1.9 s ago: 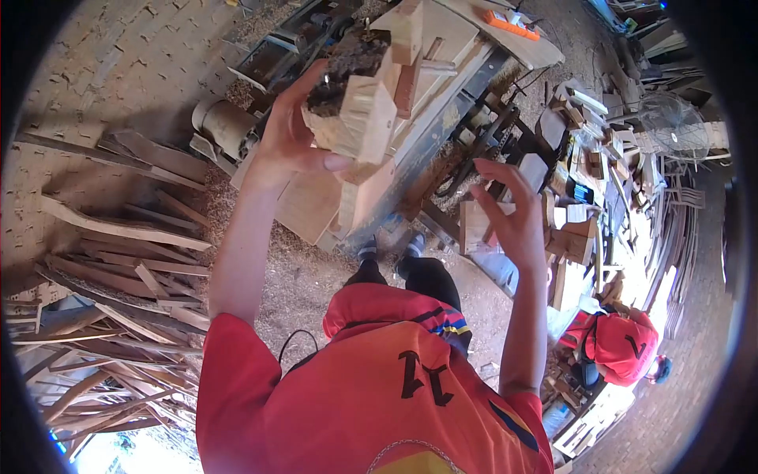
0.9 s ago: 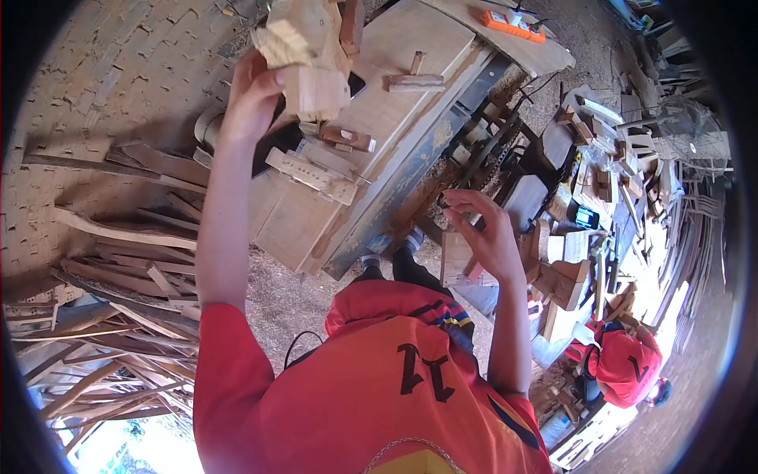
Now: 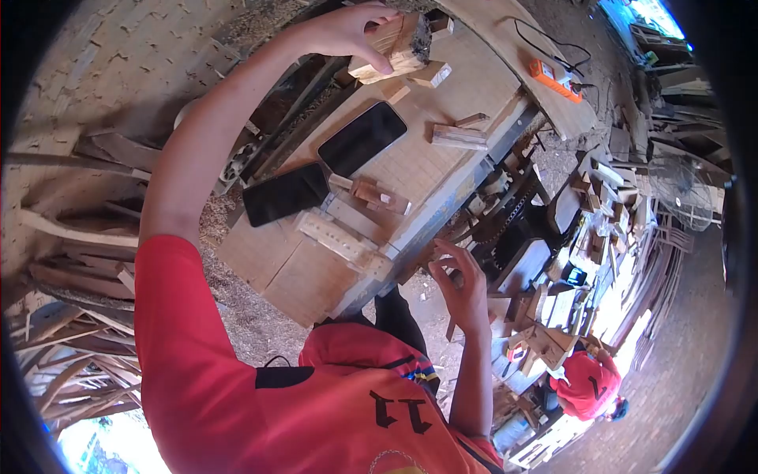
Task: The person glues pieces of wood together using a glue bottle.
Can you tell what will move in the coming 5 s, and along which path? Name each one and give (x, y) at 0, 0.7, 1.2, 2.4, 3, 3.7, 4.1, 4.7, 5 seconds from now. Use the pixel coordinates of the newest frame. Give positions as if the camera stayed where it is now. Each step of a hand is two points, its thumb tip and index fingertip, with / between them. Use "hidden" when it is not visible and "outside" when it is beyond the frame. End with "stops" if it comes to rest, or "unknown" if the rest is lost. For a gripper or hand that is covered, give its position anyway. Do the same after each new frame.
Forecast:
wooden assembly with bark-edged block: (400, 50) (401, 60) (402, 66) (406, 67) (408, 68) (410, 70) (411, 71) stops
T-shaped piece of wooden strips: (459, 135) (456, 133) (457, 110) hidden hidden (441, 76) (444, 79) (449, 82) (452, 86)
left hand: (379, 73)/(387, 8) (381, 79)/(397, 28) (378, 79)/(408, 33) (379, 82)/(400, 31) (382, 84)/(405, 34) (385, 85)/(417, 39) (388, 87)/(419, 39) stops
right hand: (435, 266)/(441, 243) (441, 152)/(470, 128) (438, 138)/(463, 108) (423, 125)/(418, 101) (416, 118)/(416, 103) stops

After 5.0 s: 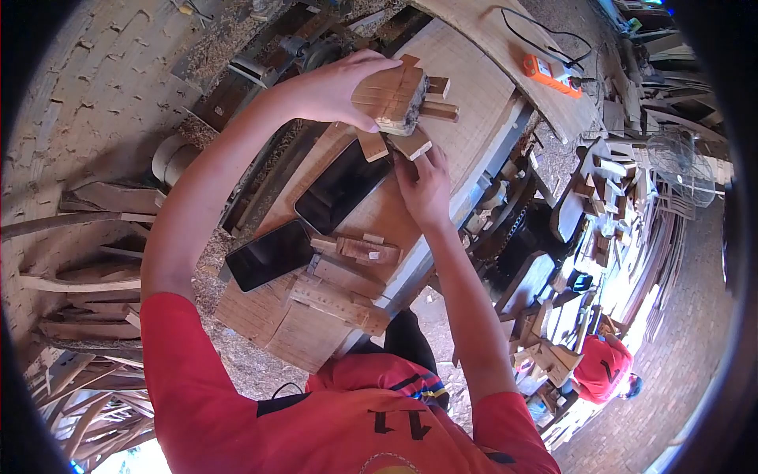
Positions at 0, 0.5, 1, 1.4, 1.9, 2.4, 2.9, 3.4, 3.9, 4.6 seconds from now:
left hand: (365, 125)/(399, 60) (369, 126)/(402, 61) (347, 121)/(357, 53) (287, 277)/(271, 207) (404, 461)/(401, 458) (488, 446)/(503, 441) (504, 471)/(526, 460) (503, 456)/(502, 438) (507, 434)/(510, 420) (395, 449)/(388, 438)
right hand: (399, 160)/(402, 138) (402, 164)/(405, 140) (449, 234)/(456, 206) (444, 329)/(453, 305) (462, 430)/(468, 425) (487, 460)/(500, 454) (527, 446)/(520, 438) (508, 468)/(520, 455) (501, 439)/(498, 430) (417, 463)/(419, 457)

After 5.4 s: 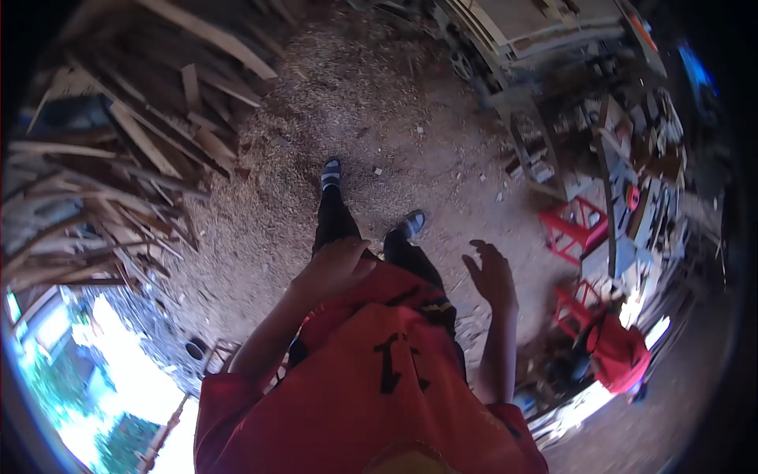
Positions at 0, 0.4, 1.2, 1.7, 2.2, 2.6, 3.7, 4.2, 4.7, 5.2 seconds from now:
small pale wood block: (378, 171) (378, 171) (378, 171) (378, 171) (378, 171) (379, 171) (374, 175) (374, 184) (370, 185) (372, 174)
left hand: (373, 268)/(368, 243) (286, 182)/(290, 164) (346, 222)/(344, 218) (363, 170)/(359, 169) (358, 151)/(355, 150) (368, 161)/(366, 163) (381, 169)/(382, 174) (379, 175)/(378, 181) (374, 178)/(372, 181) (377, 159)/(377, 167)
right hand: (466, 257)/(474, 242) (355, 222)/(367, 210) (358, 273)/(358, 269) (368, 191)/(373, 193) (371, 176)/(379, 179) (377, 171)/(383, 175) (373, 182)/(381, 181) (376, 186)/(384, 184) (369, 189)/(373, 191) (373, 177)/(377, 181)

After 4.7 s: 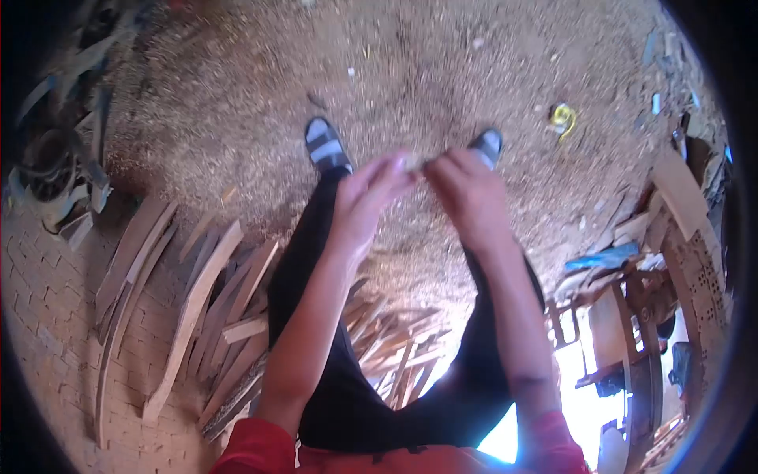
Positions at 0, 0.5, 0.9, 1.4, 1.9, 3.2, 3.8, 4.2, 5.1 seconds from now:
small pale wood block: (416, 167) outside hidden hidden hidden hidden hidden hidden hidden

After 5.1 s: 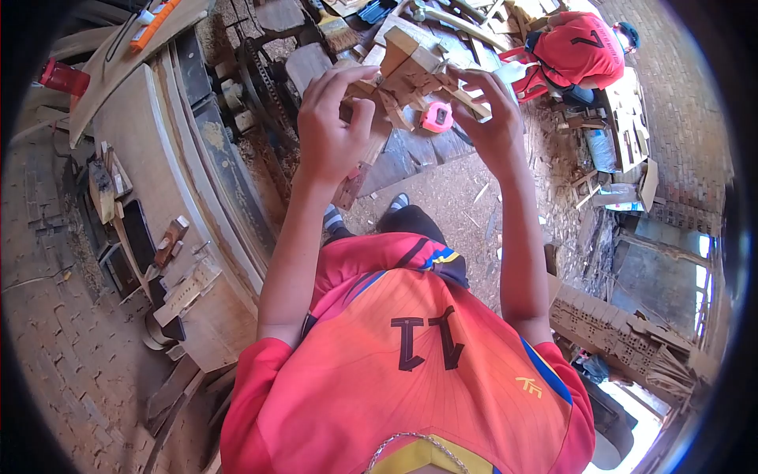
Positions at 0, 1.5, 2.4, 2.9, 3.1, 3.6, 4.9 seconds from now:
small pale wood block: (443, 73) (450, 76) (445, 73) (445, 74) (445, 75) (446, 75) (459, 70)
left hand: (361, 95)/(375, 71) (421, 109)/(433, 70) (418, 102)/(433, 69) (418, 101)/(436, 66) (417, 100)/(436, 66) (418, 105)/(432, 70) (466, 101)/(435, 60)
right hand: (456, 107)/(456, 73) (447, 95)/(459, 60) (452, 93)/(457, 70) (454, 94)/(456, 71) (455, 94)/(457, 72) (455, 96)/(458, 75) (481, 88)/(464, 64)

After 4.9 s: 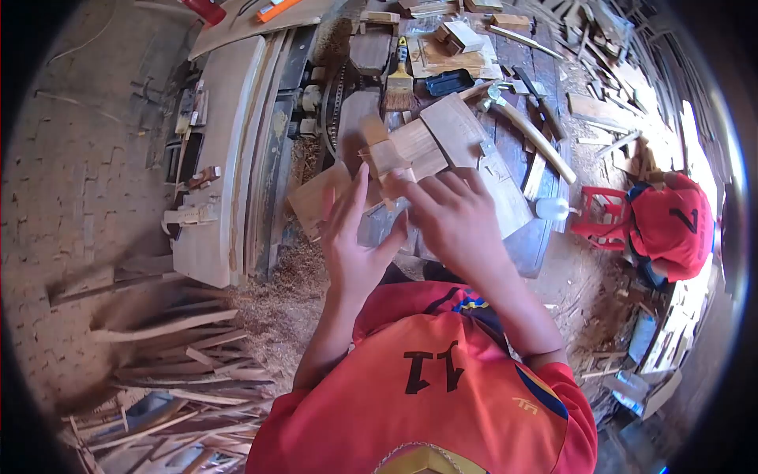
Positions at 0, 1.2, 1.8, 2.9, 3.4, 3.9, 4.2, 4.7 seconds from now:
small pale wood block: (398, 181) (416, 185) (407, 181) stops
white plastic glue bottle: (552, 209) (552, 209) (552, 209) (552, 209) (550, 205) (536, 195) (506, 185) (500, 171)
left hand: (398, 214)/(365, 165) (425, 196)/(402, 177) (420, 191)/(393, 176) (415, 193)/(393, 171) (419, 195)/(399, 177) (408, 204)/(397, 175) stops
right hand: (419, 209)/(404, 177) (453, 215)/(435, 172) (492, 243)/(481, 222) (539, 223)/(565, 210) (542, 215)/(560, 205) (530, 211)/(541, 182) (509, 203)/(513, 168) (501, 197)/(513, 154)

